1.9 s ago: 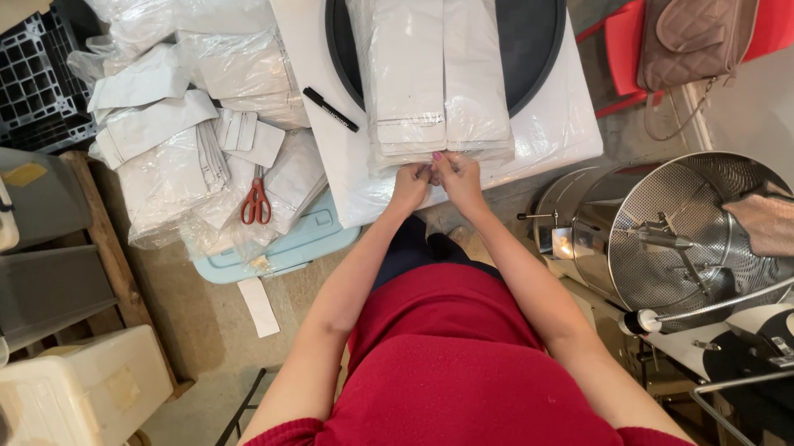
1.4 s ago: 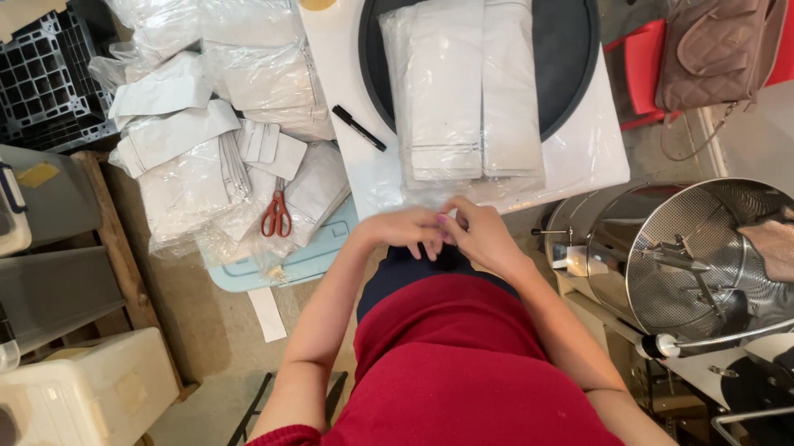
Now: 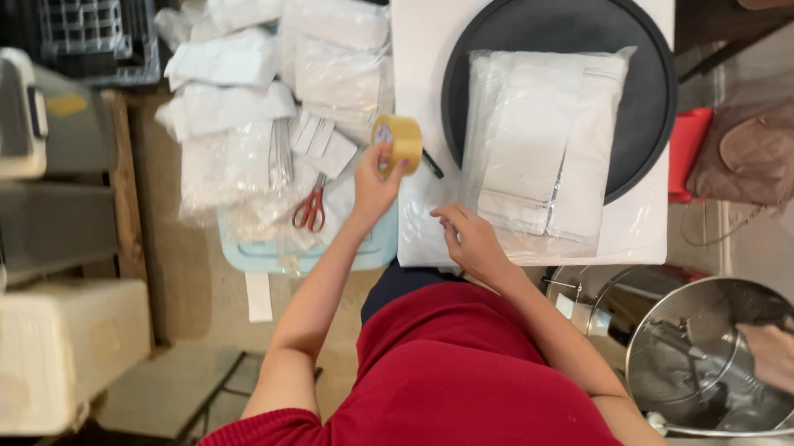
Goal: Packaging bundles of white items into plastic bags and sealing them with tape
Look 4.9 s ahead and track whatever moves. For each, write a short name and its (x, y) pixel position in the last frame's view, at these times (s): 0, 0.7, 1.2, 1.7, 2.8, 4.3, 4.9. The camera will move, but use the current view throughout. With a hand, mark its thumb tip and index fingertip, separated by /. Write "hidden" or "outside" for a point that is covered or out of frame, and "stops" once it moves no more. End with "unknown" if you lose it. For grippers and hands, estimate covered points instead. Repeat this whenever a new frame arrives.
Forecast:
roll of yellowish packing tape: (397, 145) (360, 326) (247, 342) (233, 328) (345, 339) (561, 402) (522, 332)
red-handled scissors: (311, 204) (311, 204) (311, 204) (317, 201) (420, 231) stops
left hand: (404, 158)/(395, 148) (375, 299)/(362, 295) (287, 318)/(272, 310) (281, 310)/(267, 295) (378, 323)/(366, 285) (556, 355)/(553, 320) (527, 304)/(511, 241)
right hand: (446, 225)/(430, 217) (409, 295)/(394, 294) (319, 220)/(333, 215) (326, 210)/(329, 208) (432, 263)/(435, 257) (579, 282)/(587, 289) (541, 249)/(539, 249)

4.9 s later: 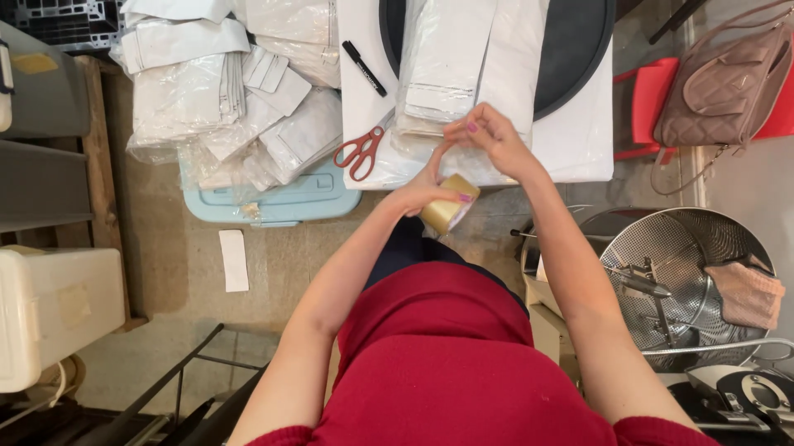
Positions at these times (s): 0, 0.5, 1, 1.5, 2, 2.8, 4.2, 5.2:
roll of yellowish packing tape: (449, 206) (453, 204) (460, 186) (457, 186) (460, 190) (468, 189) (467, 193) (475, 188)
left hand: (466, 199)/(453, 141) (470, 202)/(459, 139) (479, 164)/(473, 151) (475, 161)/(468, 154) (472, 168)/(457, 155) (455, 149)/(451, 141) (430, 161)/(434, 161) (456, 157)/(444, 153)
right hand: (467, 121)/(467, 124) (504, 111)/(506, 116) (489, 81)/(492, 87) (478, 85)/(501, 50) (444, 236)/(477, 190) (476, 202)/(479, 196) (473, 202)/(472, 198) (485, 190)/(490, 185)

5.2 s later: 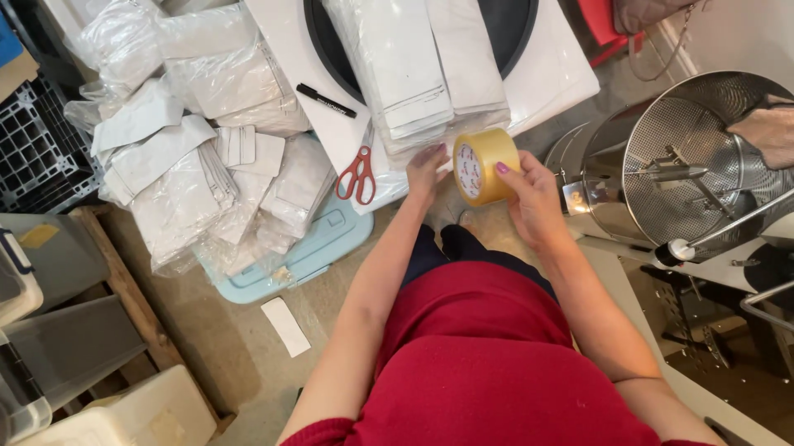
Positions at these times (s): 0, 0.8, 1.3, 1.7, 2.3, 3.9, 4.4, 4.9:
clear plastic bag of white paper packets: (419, 72) (444, 67) (463, 48) (489, 33) outside outside outside outside
roll of yellowish packing tape: (485, 166) (494, 187) (497, 168) (495, 146) (493, 96) (443, 14) (440, 68) (444, 58)
left hand: (448, 144)/(435, 146) (463, 126)/(462, 125) (486, 89)/(488, 91) (494, 59)/(504, 61) outside outside unknown
right hand: (497, 164)/(498, 156) (504, 189)/(502, 186) (511, 173)/(507, 169) (507, 157)/(504, 150) (496, 118)/(499, 116) outside/(447, 7) (433, 61)/(435, 75) (438, 51)/(441, 69)

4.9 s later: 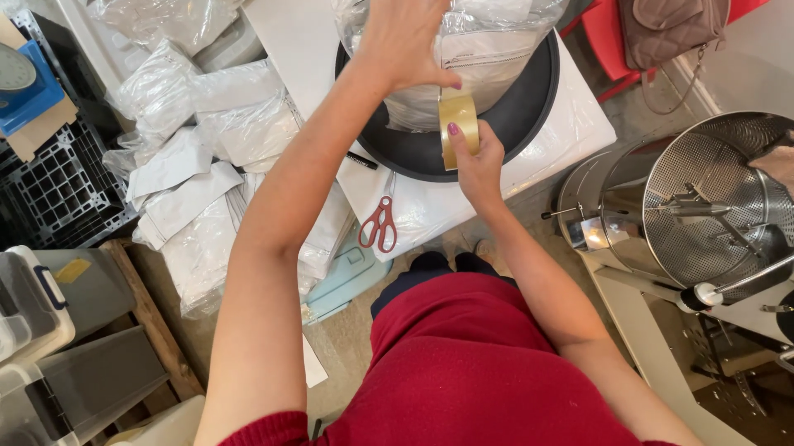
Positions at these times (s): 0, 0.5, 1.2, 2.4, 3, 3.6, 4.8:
roll of yellowish packing tape: (459, 130) (459, 134) (458, 153) (459, 140) (448, 144) (452, 150) (408, 177)
red-handled scissors: (381, 217) (381, 217) (381, 217) (413, 203) (588, 133) (522, 107) (471, 105)
right hand: (453, 126)/(456, 139) (466, 138)/(464, 144) (470, 165)/(471, 159) (430, 216)/(433, 206) (604, 172)/(613, 155) (542, 130)/(550, 111) (465, 93)/(484, 34)

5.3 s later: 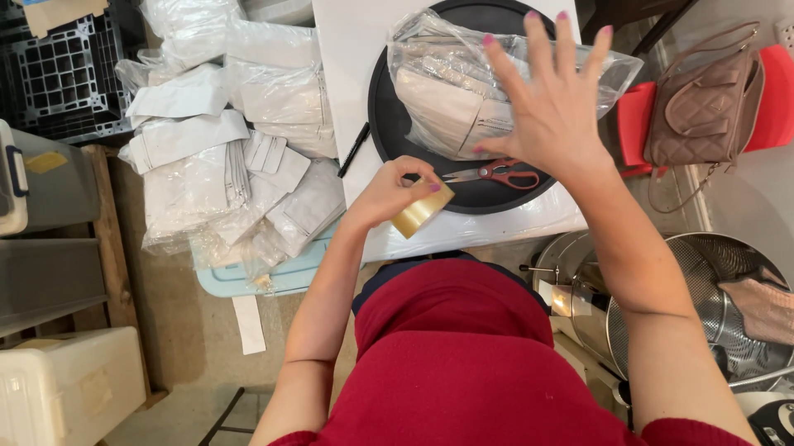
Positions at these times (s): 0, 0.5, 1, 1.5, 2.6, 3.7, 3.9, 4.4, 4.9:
clear plastic bag of white paper packets: (484, 87) (492, 85) (485, 84) (498, 91) (498, 91) (498, 91) (498, 91) (498, 91) (500, 80)
roll of yellowish packing tape: (422, 208) (452, 185) (428, 194) (415, 193) (368, 206) (416, 242) (428, 255) (512, 236) (594, 244)
red-handled scissors: (494, 173) (494, 173) (494, 173) (492, 168) (471, 194) (480, 175) stops
left hand: (438, 185)/(438, 188) (465, 172)/(463, 179) (442, 175)/(441, 180) (416, 169)/(421, 169) (372, 194)/(368, 180) (438, 244)/(437, 214) (450, 259)/(451, 233) (526, 241)/(540, 201) (564, 53)/(595, 19)
right hand: (480, 154)/(487, 38) (496, 150)/(516, 37) (490, 125)/(513, 27) (524, 181)/(514, 161) (481, 203)/(491, 195) (433, 225)/(429, 228) (487, 203)/(478, 210) (677, 108)/(672, 125) (668, 277)/(668, 263)

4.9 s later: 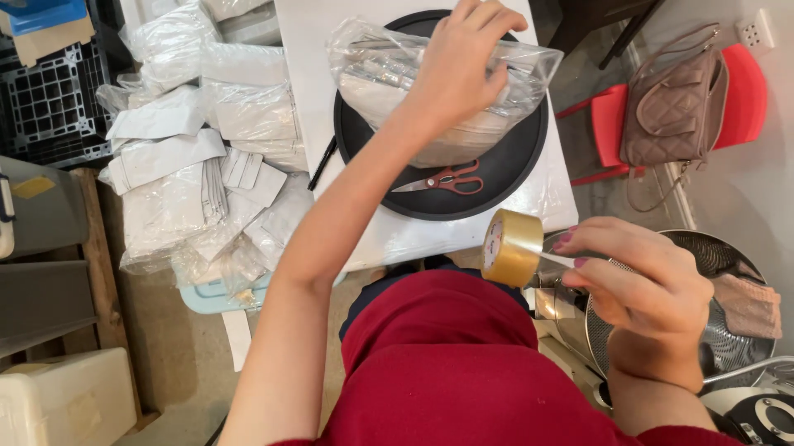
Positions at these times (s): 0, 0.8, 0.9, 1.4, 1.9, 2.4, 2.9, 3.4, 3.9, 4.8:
roll of yellowish packing tape: (511, 248) (505, 260) (500, 261) (491, 261) (494, 253) (488, 233) (495, 238) (468, 213) (481, 211) (479, 214)
left hand: (495, 66)/(517, 34) (528, 60)/(513, 64) (515, 65)/(516, 58) (525, 121)/(521, 67) (516, 67)/(525, 50) (498, 27)/(513, 17) (514, 239)/(525, 214) (487, 189)/(488, 190) (495, 165)/(509, 173) (495, 171)/(498, 189)
right hand: (576, 277)/(578, 264) (586, 289)/(576, 271) (582, 290)/(576, 271) (560, 285)/(563, 273) (552, 277)/(555, 264) (539, 253)/(543, 245) (559, 140)/(564, 148) outside/(583, 5) (513, 14)/(526, 24) (494, 31)/(528, 34)

